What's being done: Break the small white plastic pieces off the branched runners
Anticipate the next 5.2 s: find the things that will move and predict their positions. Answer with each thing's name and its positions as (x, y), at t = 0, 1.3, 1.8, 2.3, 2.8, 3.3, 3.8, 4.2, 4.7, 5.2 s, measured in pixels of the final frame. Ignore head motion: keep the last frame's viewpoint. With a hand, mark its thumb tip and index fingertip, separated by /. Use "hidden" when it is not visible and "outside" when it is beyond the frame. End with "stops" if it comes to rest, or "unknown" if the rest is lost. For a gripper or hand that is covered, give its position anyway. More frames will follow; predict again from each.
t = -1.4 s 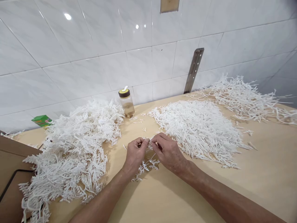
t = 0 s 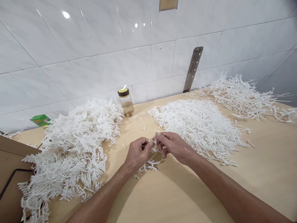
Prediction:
white branched plastic runner, mostly stripped: (151, 157) (149, 155) (151, 157) (150, 157) (148, 157) (147, 156) (148, 158) (148, 158) (148, 152) (141, 151)
left hand: (154, 143)/(151, 149) (150, 138)/(148, 144) (150, 141)/(149, 144) (150, 141)/(149, 145) (148, 141)/(146, 146) (147, 139)/(145, 144) (152, 140)/(148, 147) (152, 139)/(148, 148) (146, 136)/(143, 142) (134, 128)/(134, 133)
right hand: (155, 134)/(156, 144) (156, 137)/(154, 139) (153, 145)/(154, 147) (155, 141)/(158, 146) (153, 142)/(154, 145) (160, 133)/(161, 135) (151, 144)/(150, 142) (152, 143)/(152, 145) (160, 132)/(164, 138) (172, 128)/(171, 124)

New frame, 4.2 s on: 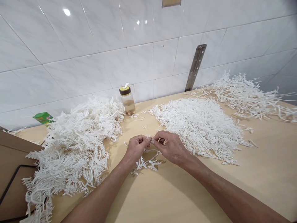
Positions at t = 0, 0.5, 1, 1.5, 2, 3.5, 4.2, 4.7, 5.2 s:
white branched plastic runner, mostly stripped: (149, 155) (150, 150) (142, 149) (140, 145) (140, 147) (145, 141) (143, 148) (142, 139) (139, 135)
left hand: (154, 137)/(149, 146) (148, 134)/(145, 140) (136, 126)/(135, 131) (130, 123)/(129, 128) (131, 122)/(130, 127) (147, 137)/(145, 140) (146, 132)/(143, 138) (139, 130)/(137, 132) (131, 124)/(131, 127)
right hand: (154, 141)/(154, 143) (162, 131)/(165, 136) (174, 126)/(172, 122) (172, 137)/(168, 137) (161, 139)/(163, 136) (156, 134)/(157, 134) (151, 141)/(149, 141) (153, 136)/(152, 143) (145, 150)/(143, 147)

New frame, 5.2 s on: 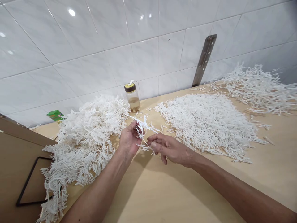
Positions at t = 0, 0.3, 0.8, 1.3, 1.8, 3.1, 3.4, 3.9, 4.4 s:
white branched plastic runner, mostly stripped: (144, 131) (147, 131) (155, 131) (154, 131) (159, 123) hidden hidden hidden hidden
left hand: (137, 120)/(136, 123) (140, 121)/(141, 123) (153, 126)/(150, 133) (149, 124)/(147, 132) (138, 122)/(137, 127) (153, 139)/(153, 145) (145, 131)/(140, 125) (153, 117)/(144, 112) (170, 114)/(169, 109)
right hand: (151, 145)/(149, 143) (152, 145)/(152, 151) (163, 134)/(163, 135) (164, 135)/(169, 141) (178, 119)/(179, 122) (155, 150)/(153, 150) (152, 166)/(143, 163) (163, 143)/(153, 136) (160, 150)/(152, 151)

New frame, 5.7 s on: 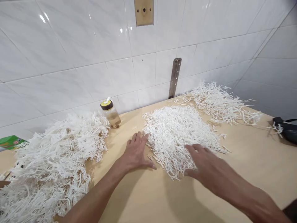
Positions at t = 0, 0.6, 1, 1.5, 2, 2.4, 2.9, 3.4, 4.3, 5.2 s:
white branched plastic runner with dense clusters: hidden hidden hidden hidden hidden hidden hidden hidden (81, 190) (122, 176)
pile of small white plastic pieces: (181, 135) (183, 129) (178, 125) (180, 125) (181, 131) stops
left hand: (157, 168)/(148, 134) (163, 144)/(167, 134) (168, 121)/(166, 109) (171, 121)/(163, 115) (159, 162)/(152, 147) (165, 146)/(168, 147) (139, 140)/(142, 141) (135, 171)/(136, 158) (89, 142)/(90, 137) (111, 175)/(118, 156)
right hand: (189, 170)/(184, 153) (178, 152)/(173, 145) (182, 125)/(184, 119) (182, 133)/(184, 121) (181, 173)/(179, 170) (170, 150)/(166, 148) (165, 159)/(159, 154) (148, 161)/(140, 152) (133, 143)/(128, 141) (124, 154)/(122, 160)

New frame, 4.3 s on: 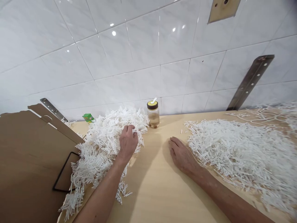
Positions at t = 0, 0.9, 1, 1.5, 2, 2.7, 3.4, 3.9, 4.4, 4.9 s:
white branched plastic runner with dense clusters: (124, 167) (159, 174) (161, 173) (174, 183) (169, 176) (168, 172) (165, 168) (163, 170) (164, 174) (166, 171)
left hand: (134, 132)/(136, 128) (148, 167)/(157, 154) (150, 169)/(160, 153) (164, 188)/(181, 185) (152, 170)/(158, 168) (172, 146)/(169, 148) (163, 141)/(160, 146) (163, 139)/(161, 146) (167, 144)/(161, 145) (166, 147)/(165, 145)
right hand: (172, 147)/(167, 143) (166, 155)/(160, 159) (167, 150)/(161, 156) (167, 147)/(171, 152) (170, 144)/(171, 146) (169, 145)/(169, 144) (174, 140)/(172, 144) (170, 142)/(167, 146) (168, 142)/(168, 148) (170, 145)/(171, 145)

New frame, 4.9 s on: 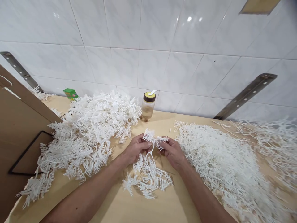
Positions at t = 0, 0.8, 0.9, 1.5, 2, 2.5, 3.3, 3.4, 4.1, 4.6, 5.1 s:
left hand: (154, 144)/(152, 141) (154, 142)/(151, 144) (154, 142)/(152, 144) (151, 136)/(149, 144) (147, 146)/(145, 146) (152, 140)/(145, 148) (154, 140)/(145, 146) (155, 140)/(145, 146) (157, 140)/(146, 149) (156, 143)/(148, 146) (156, 142)/(151, 143)
right hand: (158, 142)/(158, 141) (154, 143)/(154, 144) (154, 143)/(153, 143) (152, 144)/(153, 147) (154, 141)/(154, 145) (157, 137)/(155, 144) (152, 142)/(152, 141) (152, 143)/(152, 141) (153, 148)/(154, 144) (152, 152)/(153, 144) (158, 140)/(156, 145)

